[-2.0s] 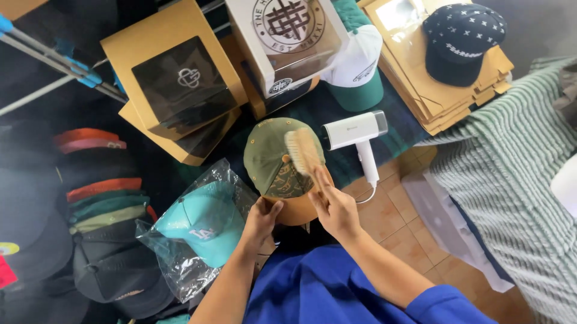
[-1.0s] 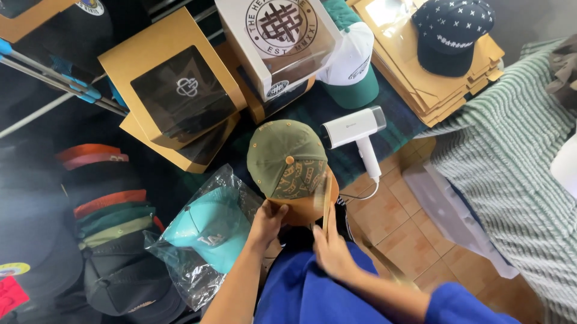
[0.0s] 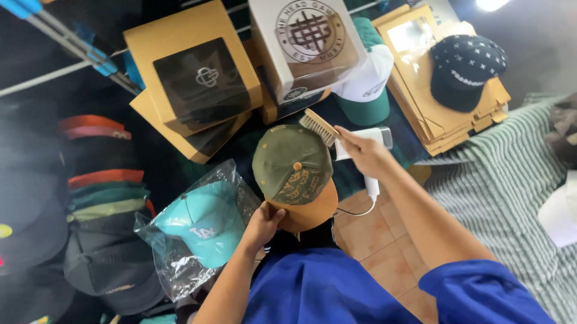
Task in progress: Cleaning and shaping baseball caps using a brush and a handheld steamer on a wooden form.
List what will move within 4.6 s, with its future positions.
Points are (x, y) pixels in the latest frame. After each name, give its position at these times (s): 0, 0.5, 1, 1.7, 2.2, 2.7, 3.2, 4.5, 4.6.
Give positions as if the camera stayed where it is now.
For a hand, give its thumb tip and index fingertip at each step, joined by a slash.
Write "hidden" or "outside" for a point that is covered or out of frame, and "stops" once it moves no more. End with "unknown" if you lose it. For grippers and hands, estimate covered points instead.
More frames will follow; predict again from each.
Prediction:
wooden bristle brush: (322, 127) (263, 133) (256, 162) (253, 140) (247, 144) (246, 148) (272, 126) (240, 165) (248, 159)
left hand: (284, 206)/(278, 203) (274, 209)/(270, 207) (270, 180)/(263, 172) (242, 156)/(243, 154) (239, 158)/(240, 149) (239, 172)/(238, 156) (269, 150)/(265, 145) (245, 190)/(239, 171) (250, 196)/(241, 172)
right hand: (345, 147)/(338, 133) (283, 130)/(275, 129) (284, 192)/(261, 191) (302, 144)/(288, 148) (301, 143)/(289, 147) (303, 140)/(297, 131) (316, 133)/(308, 118) (315, 130)/(302, 126) (315, 130)/(302, 125)

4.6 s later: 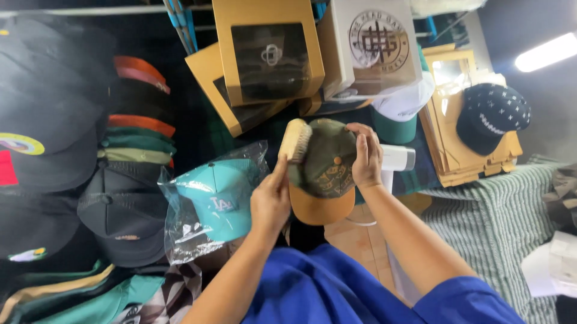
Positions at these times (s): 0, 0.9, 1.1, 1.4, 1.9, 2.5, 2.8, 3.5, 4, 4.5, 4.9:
wooden bristle brush: (294, 144) (302, 128) (285, 128) (302, 158) (313, 141) (322, 216) (283, 165) (342, 222) (347, 212) (342, 195) (357, 167)
left hand: (286, 180)/(284, 155) (288, 152)/(288, 135) (276, 145)/(275, 132) (291, 193)/(297, 168) (316, 172)/(307, 153) (334, 235)/(314, 225) (288, 182)/(276, 170) (362, 246)/(342, 237) (378, 229)/(349, 223) (363, 220)/(349, 207) (370, 198)/(359, 177)
right hand: (367, 133)/(351, 127) (365, 135)/(350, 130) (365, 133)/(349, 129) (361, 135)/(349, 132) (353, 142)/(343, 134) (320, 141)/(311, 127) (324, 146)/(311, 133) (325, 142)/(313, 130) (327, 136)/(315, 131) (362, 118)/(336, 114) (364, 117)/(341, 108)

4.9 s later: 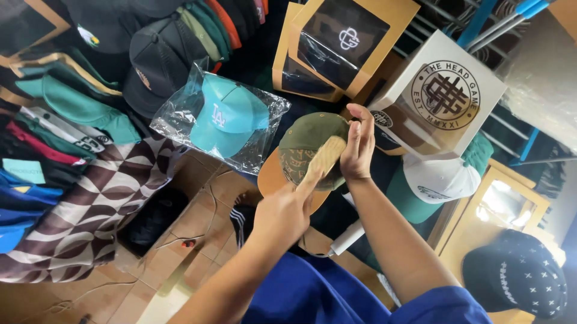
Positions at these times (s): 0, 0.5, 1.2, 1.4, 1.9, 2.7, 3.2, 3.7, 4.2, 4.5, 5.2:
wooden bristle brush: (323, 162) (287, 141) (265, 149) (262, 181) (323, 198) (267, 116) (293, 85) (457, 150) (396, 237) (401, 221) (361, 187)
left hand: (310, 196)/(317, 172) (271, 162)/(272, 144) (268, 170)/(264, 149) (262, 209)/(264, 193) (321, 212)/(334, 200) (270, 149)/(274, 136) (266, 133)/(275, 124) (351, 144)/(351, 143) (324, 220)/(323, 214) (323, 221)/(316, 218) (297, 146)/(305, 151)
right hand: (360, 122)/(351, 106) (355, 124)/(344, 112) (324, 124)/(328, 117) (325, 124)/(329, 117) (325, 124)/(328, 117) (336, 122)/(336, 118) (343, 196)/(344, 188) (296, 208)/(297, 208) (302, 220)/(301, 219) (346, 212)/(341, 204) (337, 187)/(350, 181)

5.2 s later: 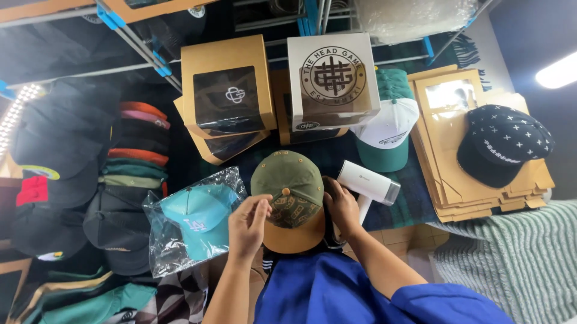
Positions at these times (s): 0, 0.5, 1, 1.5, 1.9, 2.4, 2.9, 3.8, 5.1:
wooden bristle brush: (326, 200) (320, 224) stops
white handheld steamer: (368, 186) (371, 186) (370, 166) (299, 152) (302, 143) (348, 162) (365, 184) (359, 217) (360, 218)
left hand: (263, 202)/(272, 199) (293, 182)/(290, 168) (296, 185)/(289, 168) (307, 189)/(268, 157) (304, 188)/(267, 157) (300, 187)/(280, 163) (292, 184)/(282, 166) (290, 185)/(284, 166) (291, 196)/(288, 174)
right hand: (323, 191)/(329, 178) (359, 210)/(378, 205) (370, 196)/(372, 184) (320, 175)/(317, 160) (330, 170)/(321, 155) (358, 192)/(362, 171) (361, 212)/(364, 207) (346, 240)/(349, 238) (349, 240)/(351, 237)

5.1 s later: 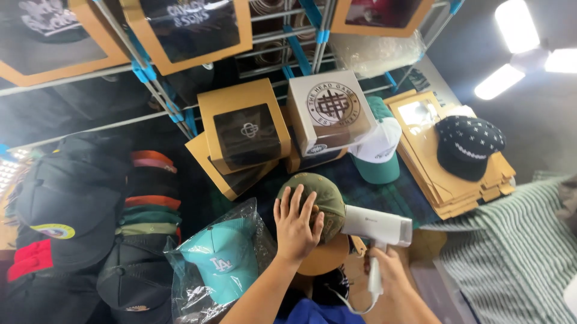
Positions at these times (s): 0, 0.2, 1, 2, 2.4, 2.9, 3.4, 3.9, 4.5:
white handheld steamer: (377, 229) (377, 193) (289, 176) (241, 206) (245, 223) (255, 249) (297, 281) (319, 282) (328, 280)
left hand: (322, 213)/(315, 194) (320, 214)/(314, 195) (301, 202)/(268, 176) (242, 225)/(235, 223) (244, 245)/(248, 242) (266, 270)/(267, 267) (319, 295)/(311, 291) (344, 289)/(344, 285) (357, 283)/(354, 280)
right hand: (370, 253)/(371, 250) (375, 218)/(377, 216) (313, 191)/(306, 198) (306, 183)/(304, 184) (307, 182)/(305, 184) (301, 217)/(289, 206) (299, 210)/(287, 204) stops

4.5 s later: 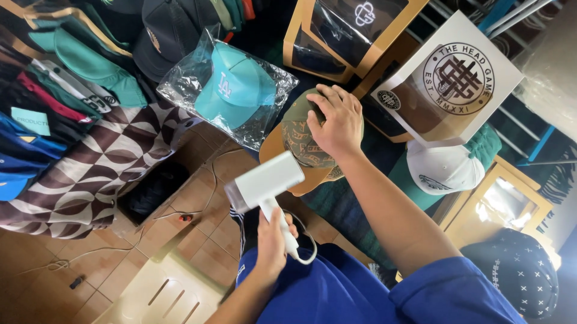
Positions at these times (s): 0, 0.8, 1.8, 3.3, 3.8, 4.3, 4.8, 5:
white handheld steamer: (265, 183) (247, 144) (331, 208) (383, 179) (375, 173) stops
left hand: (278, 209)/(279, 207) (264, 169)/(244, 164) (310, 219)/(312, 207) (352, 205)/(364, 182) (340, 203)/(350, 183) (273, 109)/(278, 99) (322, 111)/(335, 95) (332, 108)/(344, 95)
right hand: (312, 112)/(309, 97) (310, 111)/(309, 97) (315, 109)/(311, 96) (370, 199)/(368, 195) (361, 189)/(353, 192) (367, 187)/(354, 184) (336, 121)/(349, 108) (342, 113)/(353, 101)

